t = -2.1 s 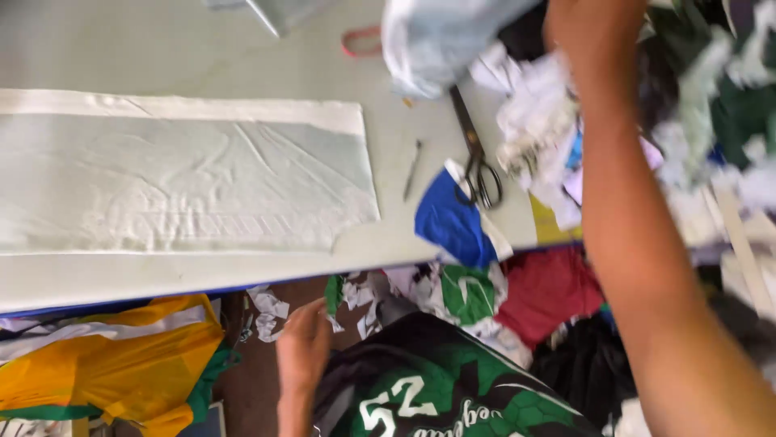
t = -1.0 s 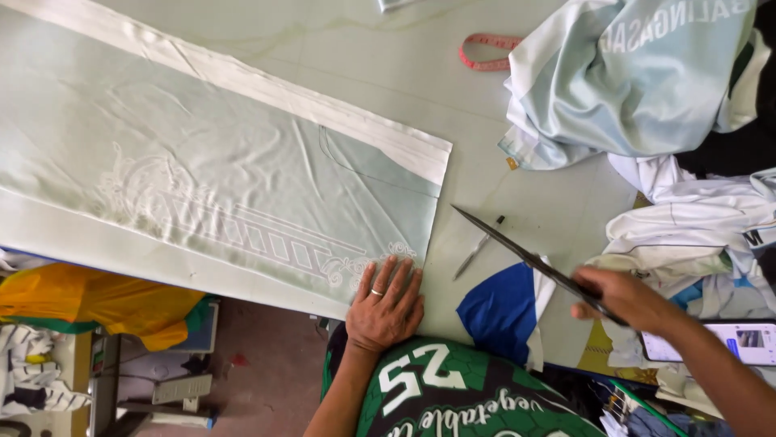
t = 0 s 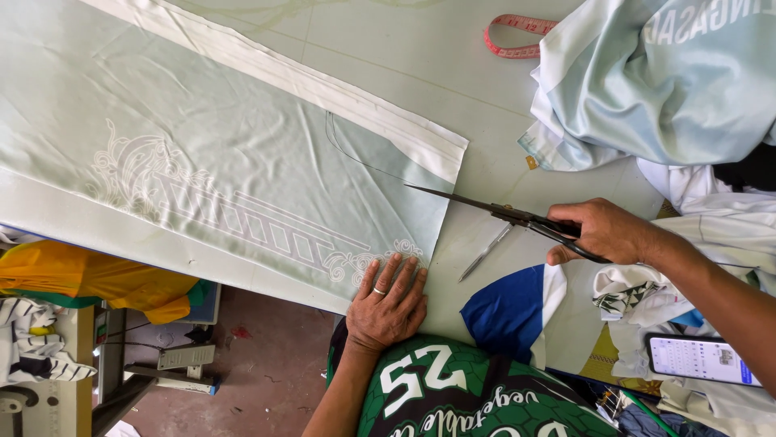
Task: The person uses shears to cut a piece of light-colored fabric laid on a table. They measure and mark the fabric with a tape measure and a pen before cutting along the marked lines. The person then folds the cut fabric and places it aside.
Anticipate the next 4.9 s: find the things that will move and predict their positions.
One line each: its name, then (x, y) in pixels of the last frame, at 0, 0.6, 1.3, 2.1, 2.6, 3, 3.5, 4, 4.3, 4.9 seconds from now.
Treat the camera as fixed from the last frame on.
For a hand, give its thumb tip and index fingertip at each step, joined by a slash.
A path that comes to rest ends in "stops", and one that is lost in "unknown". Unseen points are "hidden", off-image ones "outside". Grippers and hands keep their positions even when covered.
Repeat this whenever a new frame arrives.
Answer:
large black tailor's shears: (509, 215) (487, 205) (458, 202) (406, 207) (377, 212) (347, 199) (322, 184) (312, 158) (409, 135) (412, 206)
small white and pale blue fabric offcut: hidden hidden hidden (402, 138) (402, 138) (402, 138) (402, 138) (402, 138) (416, 135) (536, 151)
left hand: (426, 297)/(427, 271) (424, 297)/(425, 270) (421, 295)/(426, 269) (299, 138)/(296, 100) (297, 136)/(300, 100) (295, 135)/(295, 99) (289, 134)/(287, 96) (290, 138)/(285, 98) (293, 139)/(288, 98) (311, 187)/(308, 153)
right hand: (544, 265)/(576, 237) (521, 256)/(552, 227) (480, 247)/(516, 230) (416, 258)/(453, 260) (359, 266)/(396, 274) (313, 245)/(352, 262) (274, 221)/(311, 248) (263, 193)/(296, 227) (363, 191)/(393, 208) (399, 253)/(429, 265)

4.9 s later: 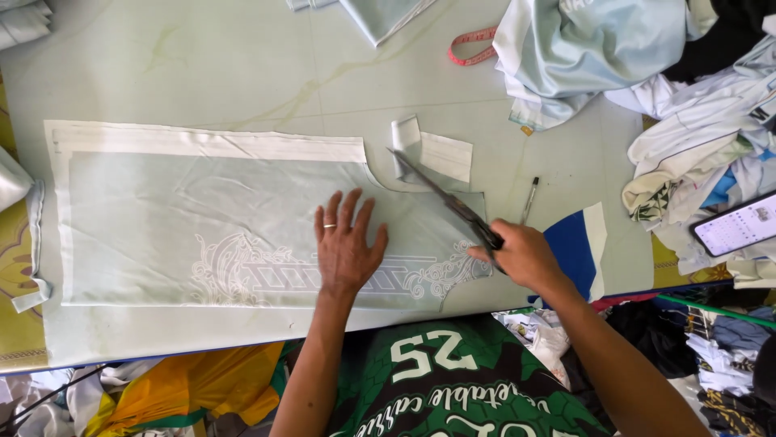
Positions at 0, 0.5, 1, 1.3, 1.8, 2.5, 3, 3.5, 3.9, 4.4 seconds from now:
large black tailor's shears: (458, 209) (470, 196) (438, 173) (435, 172) (454, 176) (473, 137) stops
pink tape measure: (472, 47) (472, 47) (472, 47) (472, 47) (472, 47) (471, 45) (425, 160) (385, 171) (431, 231) (397, 314)
left hand: (379, 224)/(369, 199) (295, 213)/(267, 189) (295, 212)/(267, 188) (292, 210)/(264, 187) (296, 210)/(266, 186) (300, 212)/(266, 187) (402, 201)/(385, 177) (361, 221)/(353, 205) (418, 334)/(427, 315) (334, 221)/(337, 221)
right hand: (468, 248)/(496, 248) (495, 234)/(523, 224) (468, 193)/(475, 183) (466, 196)/(489, 171) (488, 199)/(507, 180) (479, 86)/(466, 73) (436, 280)/(434, 283) (435, 301)/(431, 299) (439, 304)/(487, 273) (403, 332)/(401, 315)

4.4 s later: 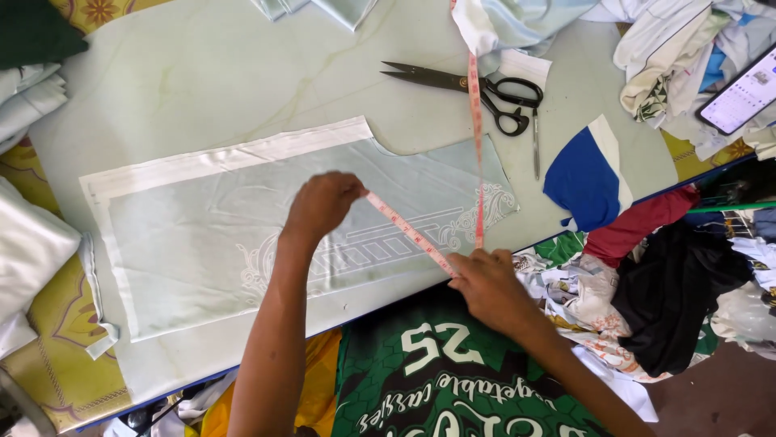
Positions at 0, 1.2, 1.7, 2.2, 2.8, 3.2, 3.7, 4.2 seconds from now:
pink tape measure: (443, 261) (425, 257) (424, 258) (428, 247) (437, 209) stops
ballpoint pen: (536, 142) (536, 142) (536, 142) (536, 142) (636, 131) (637, 130) (424, 136) (396, 150)
left hand: (360, 190)/(362, 190) (376, 183)/(367, 163) stops
right hand: (453, 279)/(446, 265) (410, 298)/(399, 291) (408, 301)/(400, 299) (480, 185)/(476, 183) (615, 146)/(650, 125) (647, 155)/(651, 137) (401, 138)/(399, 129) (370, 149)/(368, 142)

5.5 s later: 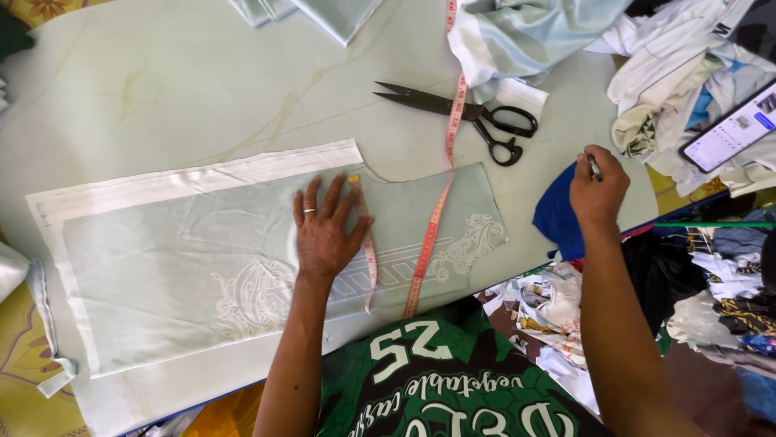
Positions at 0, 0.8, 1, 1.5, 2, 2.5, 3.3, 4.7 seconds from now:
large black tailor's shears: (461, 109) (461, 109) (461, 109) (461, 109) (461, 109) (461, 109) (461, 109) (471, 151)
pink tape measure: (428, 243) (416, 286) (415, 288) (446, 277) (450, 183) (464, 173) (534, 153) (517, 83)
ballpoint pen: (594, 166) (540, 138) stops
left hand: (369, 217)/(357, 193) (368, 202)/(359, 193) (380, 197)/(371, 187) (383, 201)/(379, 193) (363, 212)/(373, 188) (364, 213)/(373, 188) (364, 213)/(371, 189) (329, 244)/(308, 226)
right hand: (581, 154)/(582, 147) (377, 236)/(376, 207) (383, 235)/(377, 219) (408, 225)/(414, 236) (471, 187)/(471, 190) (490, 173)/(490, 169) (660, 73)/(661, 62) (519, 170)/(515, 159)

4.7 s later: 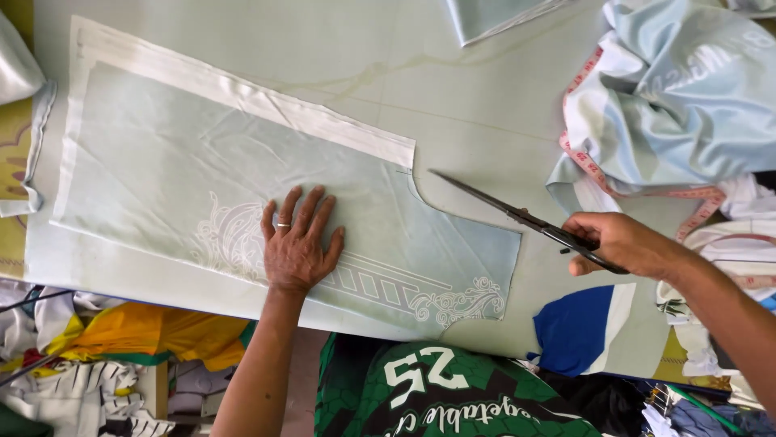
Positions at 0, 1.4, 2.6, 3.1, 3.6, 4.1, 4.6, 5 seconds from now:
large black tailor's shears: (527, 220) (442, 185) (372, 160) (333, 145) (293, 130) (256, 120) (217, 103) (186, 90)
left hand: (340, 226)/(331, 197) (338, 226)/(332, 196) (334, 226)/(328, 195) (166, 137)/(134, 103) (149, 128)/(122, 100) (147, 127)/(119, 98) (137, 122)/(102, 87) (98, 23)/outside
right hand: (562, 267)/(563, 249) (472, 230)/(496, 209) (396, 210)/(433, 189) (359, 197)/(397, 176) (318, 183)/(359, 163) (283, 175)/(325, 151) (243, 160)/(294, 137) (217, 150)/(264, 127)

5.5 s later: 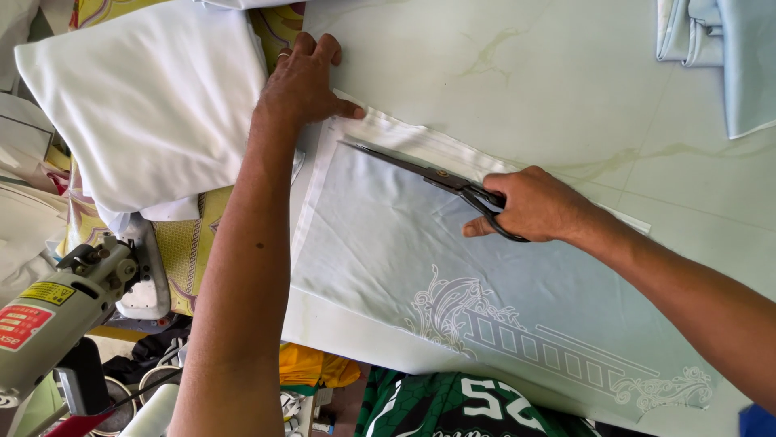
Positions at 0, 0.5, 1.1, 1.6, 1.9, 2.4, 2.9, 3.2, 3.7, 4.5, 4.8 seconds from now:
large black tailor's shears: (444, 180) (414, 164) (667, 362) outside outside (729, 411) (681, 425) (562, 435) (512, 424) (508, 417) (505, 412)
pale blue fabric panel with white ornament print: (473, 273) (473, 273) (473, 273) (469, 275) (447, 270) (439, 261) (591, 260) (621, 272) (596, 284) stops
long white fabric edge strip: (467, 155) (467, 155) (631, 242) outside hidden hidden hidden hidden hidden hidden hidden
left hand: (360, 118)/(335, 65) (359, 118)/(335, 63) (548, 196)/(544, 197) (646, 395)/(641, 382) (535, 320)/(521, 311) (565, 315)/(541, 300) (741, 279)/(709, 243) (496, 317)/(490, 317) (487, 370)/(486, 373) stops
right hand: (461, 234)/(505, 212) (425, 219)/(468, 198) (636, 407)/(648, 410) outside outside outside outside outside outside outside outside

